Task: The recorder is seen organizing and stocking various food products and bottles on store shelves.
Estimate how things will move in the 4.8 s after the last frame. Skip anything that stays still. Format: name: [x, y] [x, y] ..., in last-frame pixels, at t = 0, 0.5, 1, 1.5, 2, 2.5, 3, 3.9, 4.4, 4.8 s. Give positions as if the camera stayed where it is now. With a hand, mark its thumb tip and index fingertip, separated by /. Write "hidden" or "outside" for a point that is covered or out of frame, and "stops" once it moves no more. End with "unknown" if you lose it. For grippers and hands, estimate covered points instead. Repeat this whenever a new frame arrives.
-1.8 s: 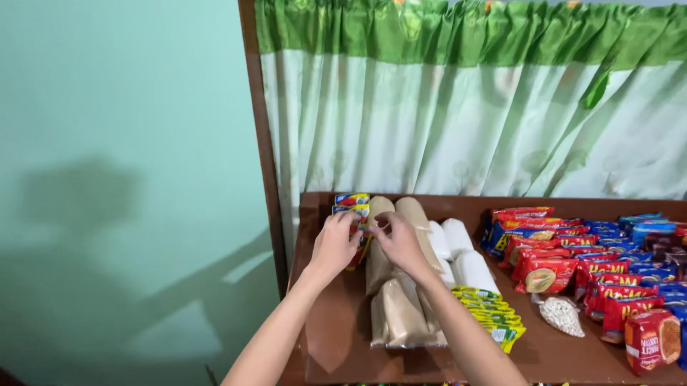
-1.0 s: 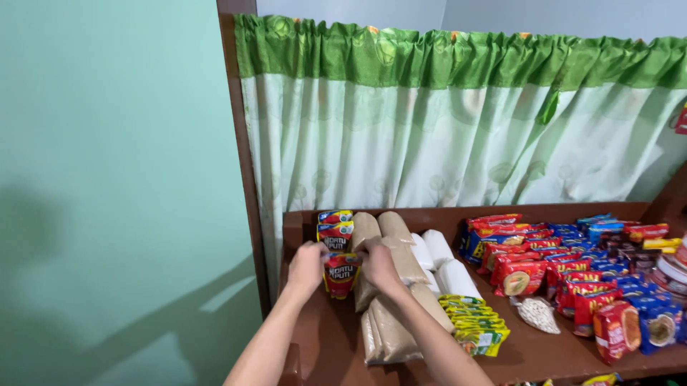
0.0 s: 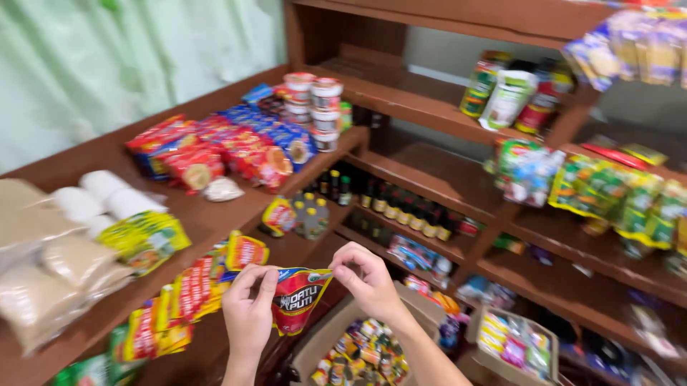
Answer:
red Datu Puti pouch: [297, 299] [446, 322] [528, 327] [527, 271] [497, 177] [457, 156] [454, 146] [468, 151] [463, 149] [461, 146]
left hand: [274, 272]/[276, 273] [429, 284]/[433, 288] [510, 288]/[512, 295] [499, 235]/[503, 240] [491, 178]/[495, 158] [461, 145]/[456, 140] [457, 136]/[453, 133] [473, 141]/[469, 137] [469, 140]/[464, 137] [464, 136]/[461, 133]
right hand: [335, 269]/[335, 270] [486, 310]/[485, 306] [565, 329]/[573, 330] [561, 257]/[563, 254] [516, 153]/[517, 150] [490, 87]/[491, 89] [509, 14]/[523, 11] [508, 4]/[516, 8] [506, 9]/[514, 13] [515, 107]/[519, 103]

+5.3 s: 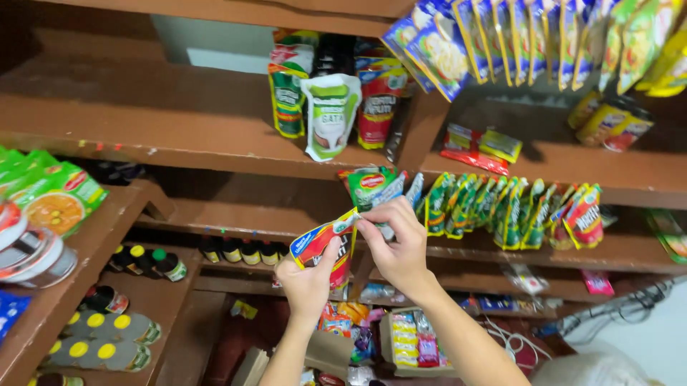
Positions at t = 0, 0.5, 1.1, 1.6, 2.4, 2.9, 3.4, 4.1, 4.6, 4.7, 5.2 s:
red Datu Puti pouch: [328, 249] [449, 296] [666, 367] outside [621, 233] [603, 216] [599, 213] [596, 209] [595, 211] [593, 214] [590, 223]
left hand: [335, 242]/[330, 236] [436, 296]/[430, 287] [622, 361]/[615, 349] [641, 316]/[635, 303] [592, 258]/[577, 237] [584, 245]/[572, 233] [582, 247]/[570, 239] [578, 247]/[567, 238] [577, 247]/[566, 236] [573, 249]/[562, 241] [573, 247]/[558, 236]
right hand: [361, 222]/[369, 219] [466, 285]/[480, 281] [658, 356]/[669, 350] [646, 319]/[655, 316] [605, 221]/[611, 214] [583, 207]/[591, 201] [585, 203]/[591, 199] [587, 201]/[591, 197] [586, 202]/[594, 202] [586, 204]/[599, 207] [602, 246]/[573, 235]

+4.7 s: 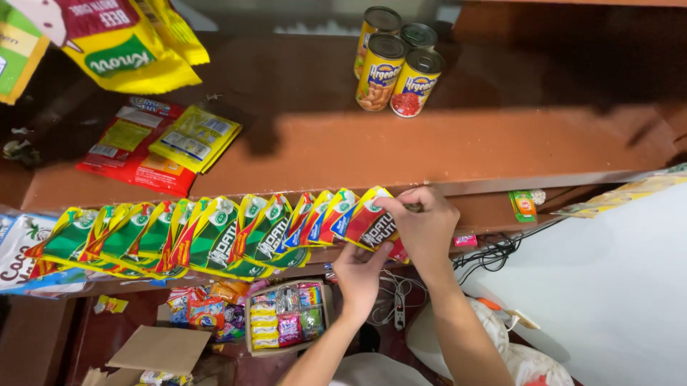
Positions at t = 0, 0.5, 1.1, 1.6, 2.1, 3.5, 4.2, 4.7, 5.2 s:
red Datu Puti pouch: [375, 224] [378, 232] [388, 216] [388, 217] [388, 217] hidden hidden hidden hidden
left hand: [387, 246]/[379, 234] [379, 250]/[368, 233] [367, 242]/[361, 235] [333, 276]/[333, 269] outside outside outside unknown
right hand: [383, 199]/[400, 202] [413, 245]/[393, 226] [411, 239]/[391, 222] [350, 274]/[332, 279] outside outside outside unknown

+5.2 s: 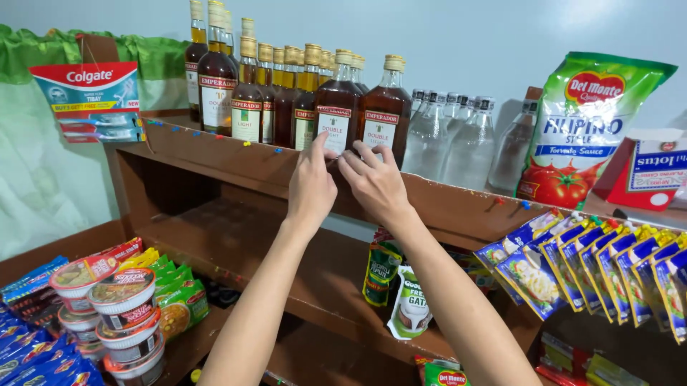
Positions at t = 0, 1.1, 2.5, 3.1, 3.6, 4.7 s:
left hand: [325, 173]/[323, 133] [327, 183]/[338, 143] outside unknown
right hand: [348, 172]/[343, 156] [348, 162]/[354, 159] outside unknown

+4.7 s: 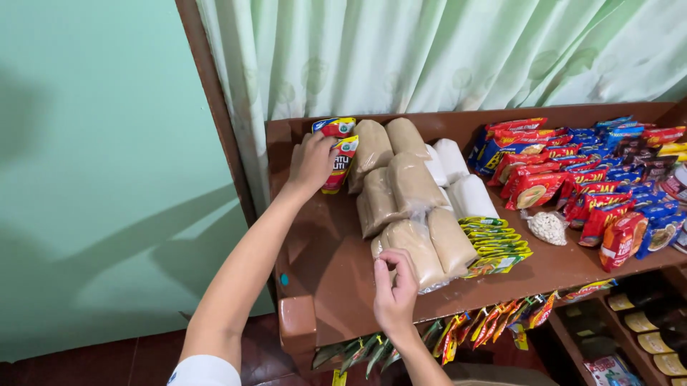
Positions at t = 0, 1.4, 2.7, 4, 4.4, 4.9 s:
red Datu Puti pouch: [338, 163] outside outside hidden hidden hidden
left hand: [336, 152]/[334, 143] outside outside unknown
right hand: [380, 261]/[380, 260] outside unknown

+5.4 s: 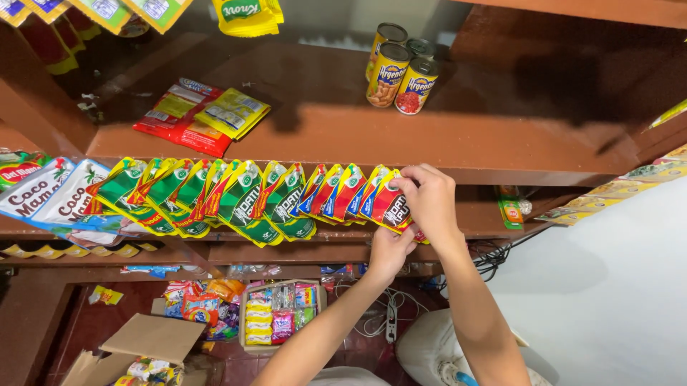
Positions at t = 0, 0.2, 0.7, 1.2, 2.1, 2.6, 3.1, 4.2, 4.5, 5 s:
red Datu Puti pouch: [394, 206] [394, 206] [393, 204] [393, 204] [394, 202] [394, 203] [408, 197] hidden hidden hidden
left hand: [417, 224]/[416, 222] [416, 225]/[417, 223] [415, 224]/[415, 219] [415, 224]/[417, 221] [420, 228]/[409, 216] [409, 230]/[393, 222] [360, 244]/[361, 239] outside outside outside
right hand: [394, 181]/[401, 174] [393, 180]/[401, 173] [395, 178]/[399, 173] [395, 177]/[399, 173] [398, 174]/[401, 173] [399, 189]/[411, 174] [377, 238]/[382, 226] outside outside outside

